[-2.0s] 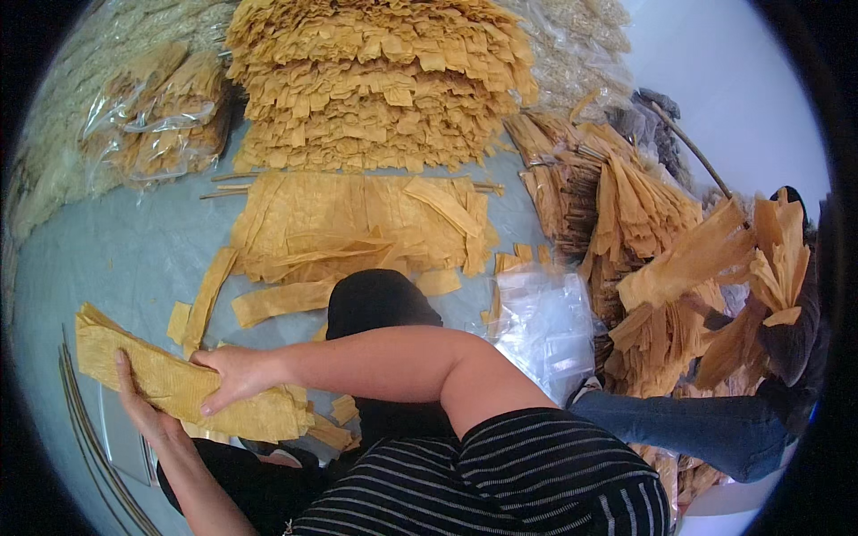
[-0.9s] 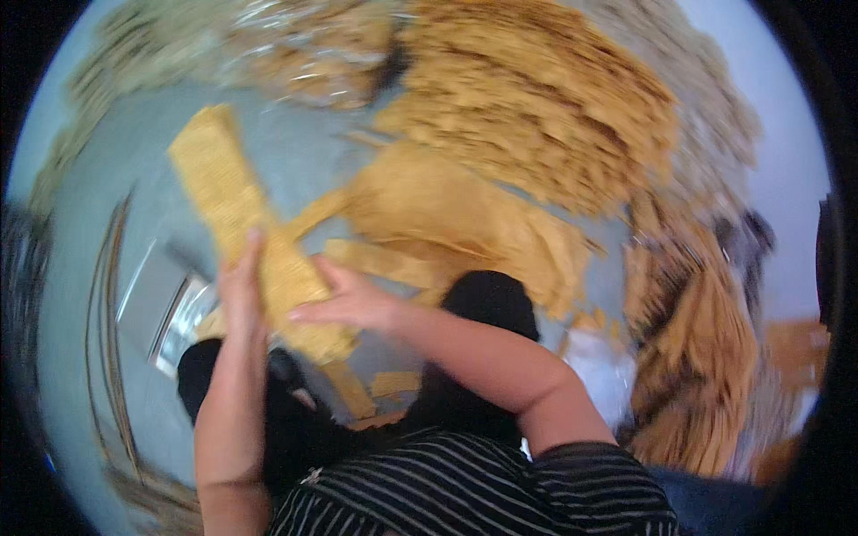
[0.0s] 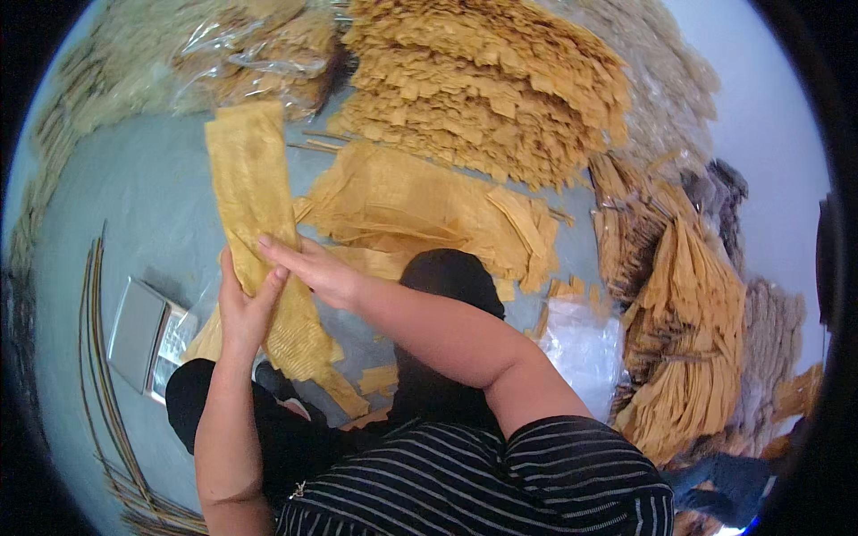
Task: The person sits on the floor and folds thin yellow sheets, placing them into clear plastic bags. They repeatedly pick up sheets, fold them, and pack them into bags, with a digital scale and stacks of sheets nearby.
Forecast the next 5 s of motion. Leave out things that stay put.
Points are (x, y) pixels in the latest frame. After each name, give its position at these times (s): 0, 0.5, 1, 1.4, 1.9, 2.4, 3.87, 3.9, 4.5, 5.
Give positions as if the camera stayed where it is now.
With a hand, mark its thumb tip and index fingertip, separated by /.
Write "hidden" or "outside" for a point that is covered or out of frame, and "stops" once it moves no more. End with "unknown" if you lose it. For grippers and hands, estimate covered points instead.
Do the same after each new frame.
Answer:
bundle of yellow sheets: (264, 241) (302, 194) (283, 204) (304, 280) (237, 315) (243, 371) (225, 290) (221, 284) (196, 241) (218, 236)
clear plastic bag of yellow sheets: (204, 338) (204, 338) (204, 338) (214, 332) (174, 341) (181, 347) (250, 332) stops
left hand: (283, 270)/(250, 237) (309, 295)/(265, 244) (223, 281)/(219, 261) (259, 326)/(261, 318) (219, 336)/(216, 325) (232, 360)/(232, 349) (208, 265)/(212, 262) (203, 259)/(207, 256) (152, 200)/(155, 195) (183, 208)/(190, 203)
right hand: (264, 246)/(254, 244) (310, 166)/(287, 177) (285, 227)/(289, 215) (321, 297)/(320, 285) (263, 307)/(250, 303) (239, 361)/(238, 365) (240, 297)/(240, 282) (236, 294)/(237, 278) (240, 277)/(233, 259) (271, 269)/(261, 244)

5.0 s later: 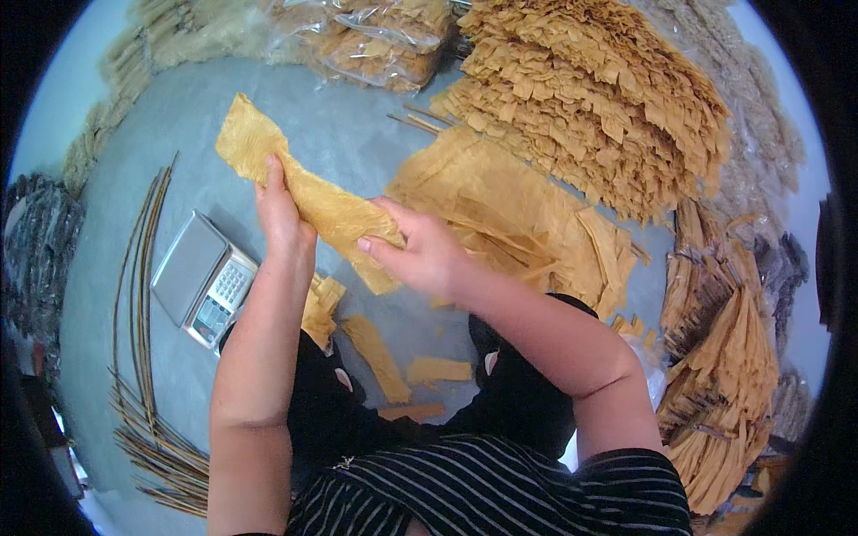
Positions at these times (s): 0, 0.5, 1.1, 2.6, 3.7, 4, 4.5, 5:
bundle of yellow sheets: (311, 198) (286, 194) (325, 175) (343, 232) (416, 237) (364, 210) (294, 205) (310, 205)
thin yellow sheet: hidden hidden (502, 238) (489, 266) (446, 189) hidden hidden hidden
left hand: (275, 160)/(282, 155) (248, 152)/(257, 148) (325, 160)/(322, 151) (344, 196)/(344, 192) (412, 205)/(401, 188) (354, 177)/(351, 164) (287, 185)/(277, 176) (311, 193)/(303, 186)
right hand: (369, 250)/(362, 220) (400, 240)/(378, 203) (389, 253)/(379, 205) (535, 247)/(536, 239) (426, 200)/(444, 163) (377, 258)/(369, 228) (473, 310)/(478, 301) (491, 307)/(490, 305)

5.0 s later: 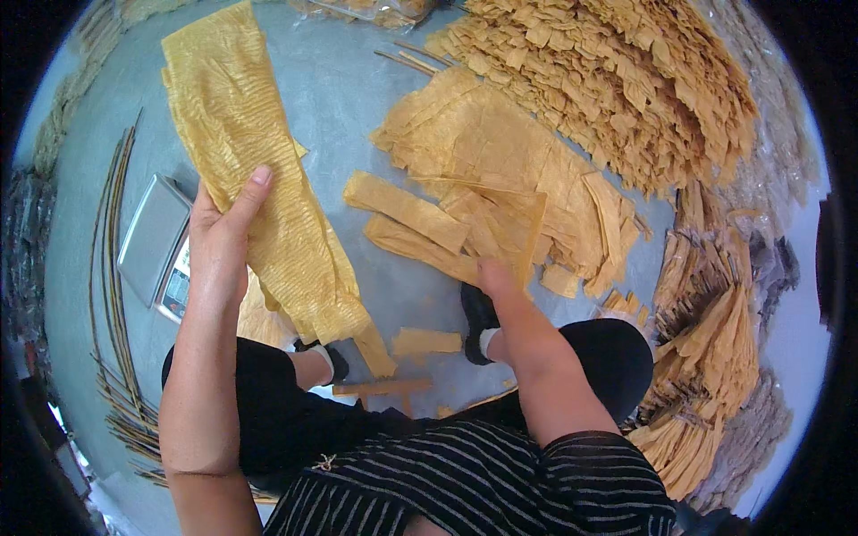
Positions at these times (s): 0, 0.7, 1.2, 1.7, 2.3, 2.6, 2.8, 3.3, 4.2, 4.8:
bundle of yellow sheets: (261, 181) (258, 177) (325, 203) (430, 299) (326, 235) (325, 234) (311, 212) (314, 211) (284, 192) (274, 164)
narrow yellow sheet: (422, 249) (405, 239) (440, 281) (457, 260) hidden hidden hidden hidden hidden hidden
wide yellow sheet: (507, 228) (507, 228) (507, 228) (507, 228) (507, 228) (507, 228) (507, 228) (497, 224) (493, 149) (307, 102)
left hand: (261, 166)/(253, 153) (263, 170)/(254, 153) (339, 193)/(312, 150) (447, 285)/(437, 234) (309, 159)/(301, 148) (329, 190)/(319, 173) (326, 196)/(308, 177) (325, 193)/(306, 178) (283, 161)/(270, 154) (264, 155)/(287, 126)
right hand: (482, 273)/(481, 270) (469, 263)/(467, 257) (462, 212)/(462, 189) (465, 142)/(466, 135) (331, 313)/(319, 236) (335, 318)/(330, 236) (366, 272)/(351, 231) (522, 216)/(525, 215) (508, 173)/(510, 160) (379, 160)/(363, 131)

